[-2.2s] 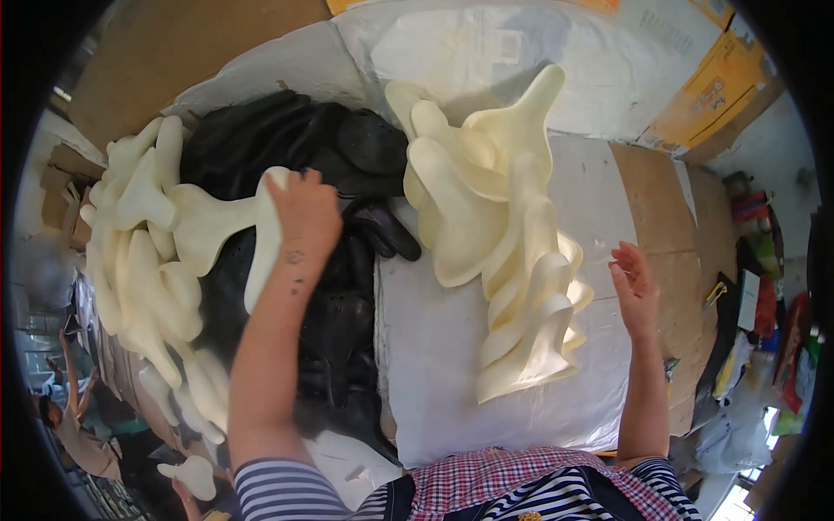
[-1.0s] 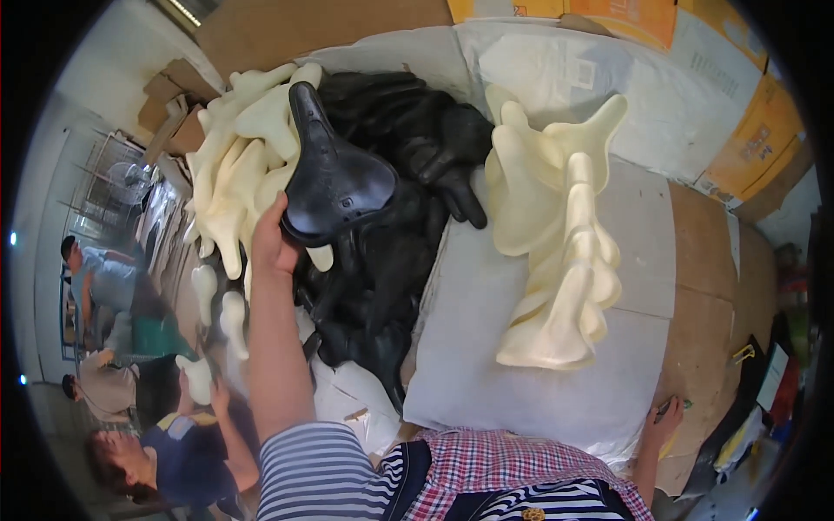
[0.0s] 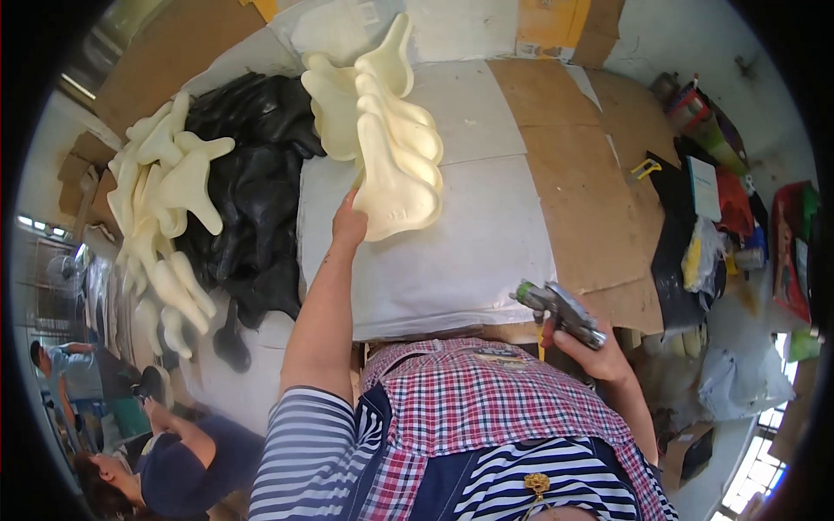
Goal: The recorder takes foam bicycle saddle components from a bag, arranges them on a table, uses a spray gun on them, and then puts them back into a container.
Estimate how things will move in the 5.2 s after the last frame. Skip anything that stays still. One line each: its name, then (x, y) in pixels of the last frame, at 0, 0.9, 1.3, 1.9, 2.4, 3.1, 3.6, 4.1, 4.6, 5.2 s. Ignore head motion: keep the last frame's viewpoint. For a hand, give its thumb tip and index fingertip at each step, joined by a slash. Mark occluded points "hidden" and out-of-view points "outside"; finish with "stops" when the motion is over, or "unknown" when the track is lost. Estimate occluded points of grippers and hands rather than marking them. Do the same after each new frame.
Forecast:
metal spray gun: (563, 310) (483, 406) (524, 320) (506, 213) (508, 106) (425, 106) (356, 89) (362, 59) (336, 21) (369, 49)
cream foam saddle pad: (392, 195) (277, 180) hidden hidden hidden hidden hidden hidden hidden hidden
cream foam saddle pad: (420, 169) (420, 169) (406, 187) hidden hidden hidden hidden hidden hidden hidden
cream foam saddle pad: hidden hidden hidden (392, 145) (277, 138) hidden hidden hidden hidden hidden
cream foam saddle pad: hidden hidden hidden hidden (378, 102) (193, 125) (165, 158) stops
cream foam saddle pad: hidden hidden hidden hidden hidden (329, 100) (333, 115) (178, 219) stops
cream foam saddle pad: hidden hidden hidden hidden hidden hidden hidden (322, 108) (260, 148) hidden
cream foam saddle pad: hidden hidden hidden hidden hidden hidden hidden (370, 101) (370, 101) (338, 86)
left hand: (362, 216)/(356, 191) (270, 207)/(268, 197) (366, 183)/(360, 177) (354, 152)/(349, 144) (274, 167)/(271, 164) (204, 169)/(214, 168) (337, 145)/(327, 141) (304, 129)/(302, 124) (257, 168)/(252, 165) (328, 105)/(327, 103)
right hand: (559, 338)/(555, 294) (550, 378)/(566, 319) (568, 345)/(578, 284) (572, 307)/(577, 245) (571, 237)/(572, 184) (510, 216)/(510, 167) (480, 215)/(481, 163) (472, 173)/(477, 133) (452, 102)/(463, 70) (456, 146)/(467, 121)

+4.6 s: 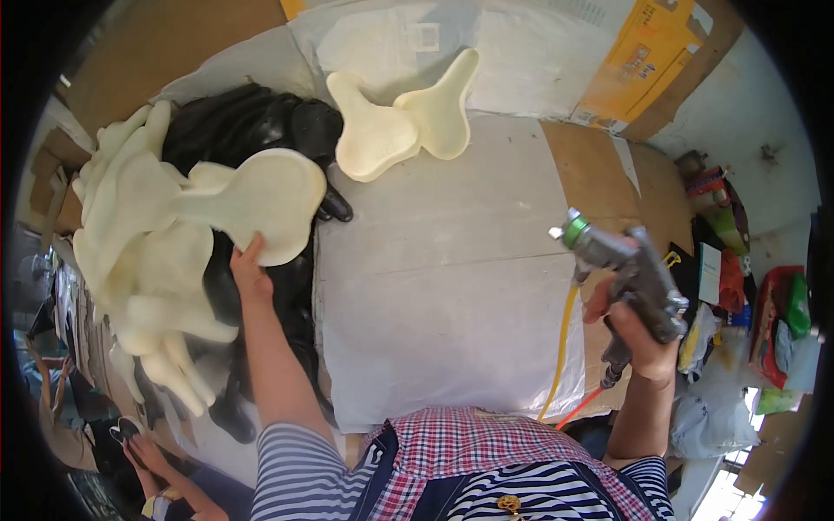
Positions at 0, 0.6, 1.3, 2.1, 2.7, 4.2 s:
metal spray gun: (632, 270) (582, 283) (575, 274) (655, 314) (566, 327) hidden
cream foam saddle pad: (371, 134) (376, 115) hidden hidden hidden hidden
cream foam saddle pad: (439, 115) (439, 115) (439, 115) (412, 147) hidden hidden
left hand: (263, 232)/(254, 222) (357, 154)/(354, 147) (367, 93)/(356, 77) (377, 149)/(374, 142) (211, 352)/(213, 345) (496, 512)/(497, 513)
right hand: (612, 313)/(617, 245) (566, 311)/(570, 265) (562, 297)/(566, 259) (638, 352)/(649, 291) (555, 344)/(567, 309) (405, 477)/(392, 473)

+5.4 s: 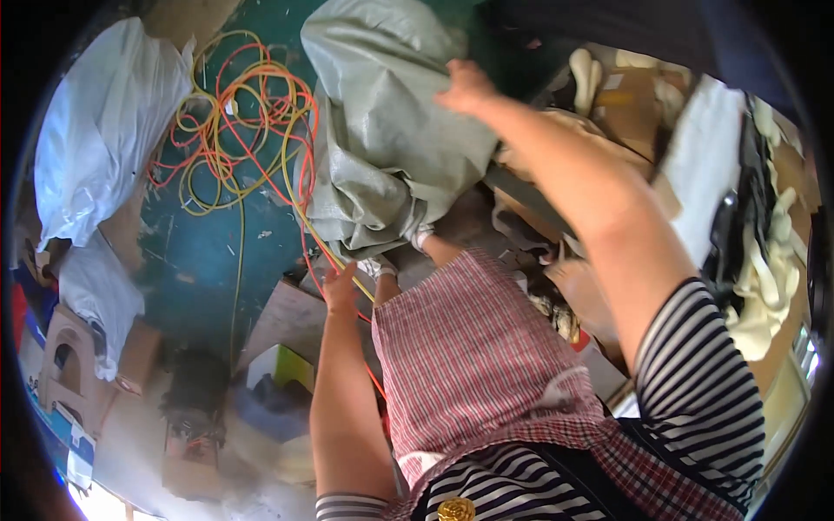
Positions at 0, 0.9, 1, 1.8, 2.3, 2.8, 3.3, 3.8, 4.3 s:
gray-green woven sack: (391, 124) (688, 454) hidden (771, 426) (756, 373) (766, 373) (779, 369) (779, 349) (771, 359)
left hand: (354, 264)/(336, 267) (211, 387)/(211, 373) unknown

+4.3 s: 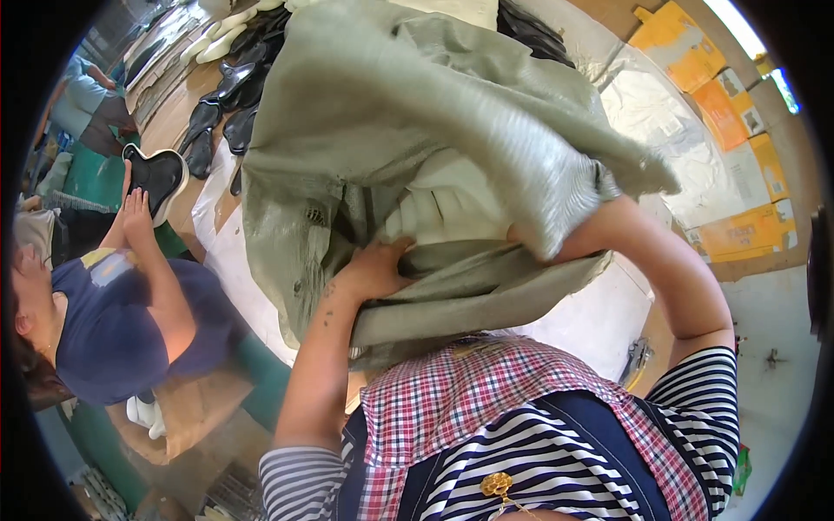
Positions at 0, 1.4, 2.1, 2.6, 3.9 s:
gray-green woven sack: (424, 189) (459, 351) (503, 335) (523, 370) (523, 370)
stack of foam saddle pads: (443, 208) (443, 208) (443, 208) (504, 318) (477, 443)
left hand: (417, 278)/(407, 244) (270, 137)/(212, 113) (387, 152)/(352, 132) (459, 347)/(431, 313) (453, 461)/(428, 419)
right hand: (526, 253)/(504, 228) (550, 260)/(527, 230) (608, 262)/(601, 243) (582, 356)/(578, 291) (529, 502)/(528, 382)

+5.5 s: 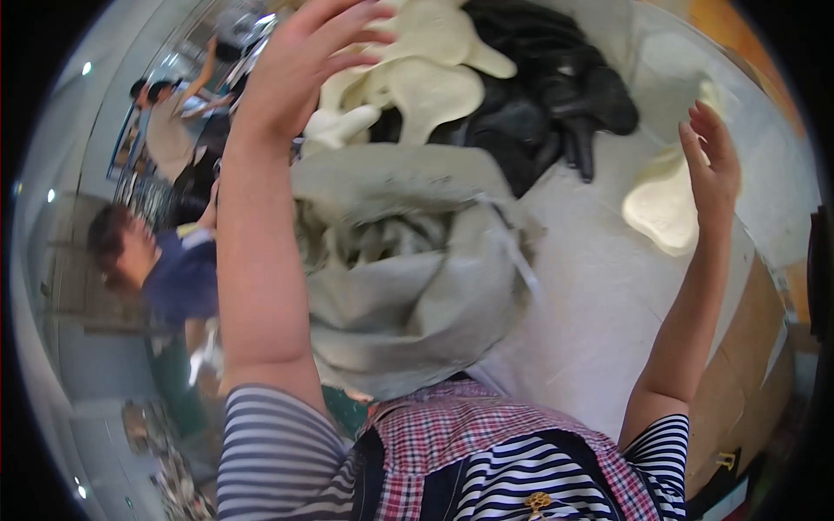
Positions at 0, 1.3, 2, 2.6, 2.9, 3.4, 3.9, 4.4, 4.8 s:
stack of foam saddle pads: hidden (380, 263) (278, 288) (388, 352) (547, 294) (633, 243) stops
stack of foam saddle pads: hidden hidden hidden hidden hidden (365, 307) (383, 316) (410, 277) (406, 267)
left hand: (376, 23)/(398, 23) (351, 260)/(337, 252) (225, 275)/(229, 254) (358, 288)/(378, 248) (388, 284)/(397, 229) (363, 347)/(349, 320) (342, 325)/(341, 318) (384, 308)/(361, 294) (354, 292)/(340, 284)
right hand: (667, 122)/(684, 99) (383, 275)/(376, 258) (252, 307)/(238, 303) (378, 303)/(402, 209) (585, 262)/(625, 187) (502, 202)/(522, 159) (416, 339)/(408, 321) (434, 251)/(445, 237) (415, 219)/(420, 188)

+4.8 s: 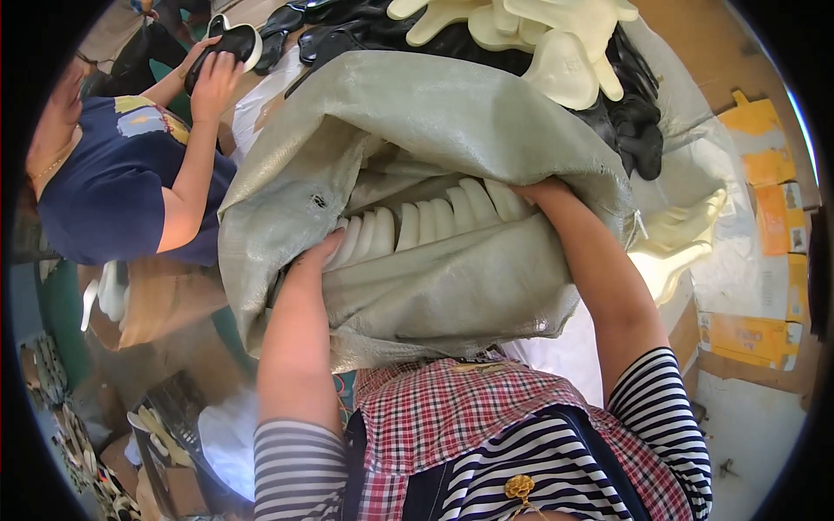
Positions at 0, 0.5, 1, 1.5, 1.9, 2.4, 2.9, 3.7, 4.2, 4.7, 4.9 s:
gray-green woven sack: (424, 208) (424, 208) (458, 239) (461, 263) (457, 251) stops
stack of foam saddle pads: (437, 219) (458, 230) (485, 291) (488, 336) (487, 316) (520, 223) (518, 272) (548, 211) (564, 279) (743, 308) (733, 334)
left hand: (350, 229)/(322, 212) (418, 216)/(401, 195) (432, 255)/(428, 199) (554, 158)/(540, 132) (468, 225)/(453, 198) (475, 305)/(473, 252) (481, 319)/(486, 270) (478, 326)/(469, 282) (449, 350)/(449, 311) (411, 330)/(401, 267) (363, 246)/(346, 196)
right hand: (490, 177)/(499, 144) (485, 196)/(490, 164) (540, 278)/(542, 234) (532, 341)/(529, 290) (501, 326)/(513, 294) (525, 249)/(555, 186) (518, 299)/(545, 248) (544, 227)/(591, 180) (597, 304)/(628, 231) (775, 367)/(777, 349) (768, 354)/(776, 354)

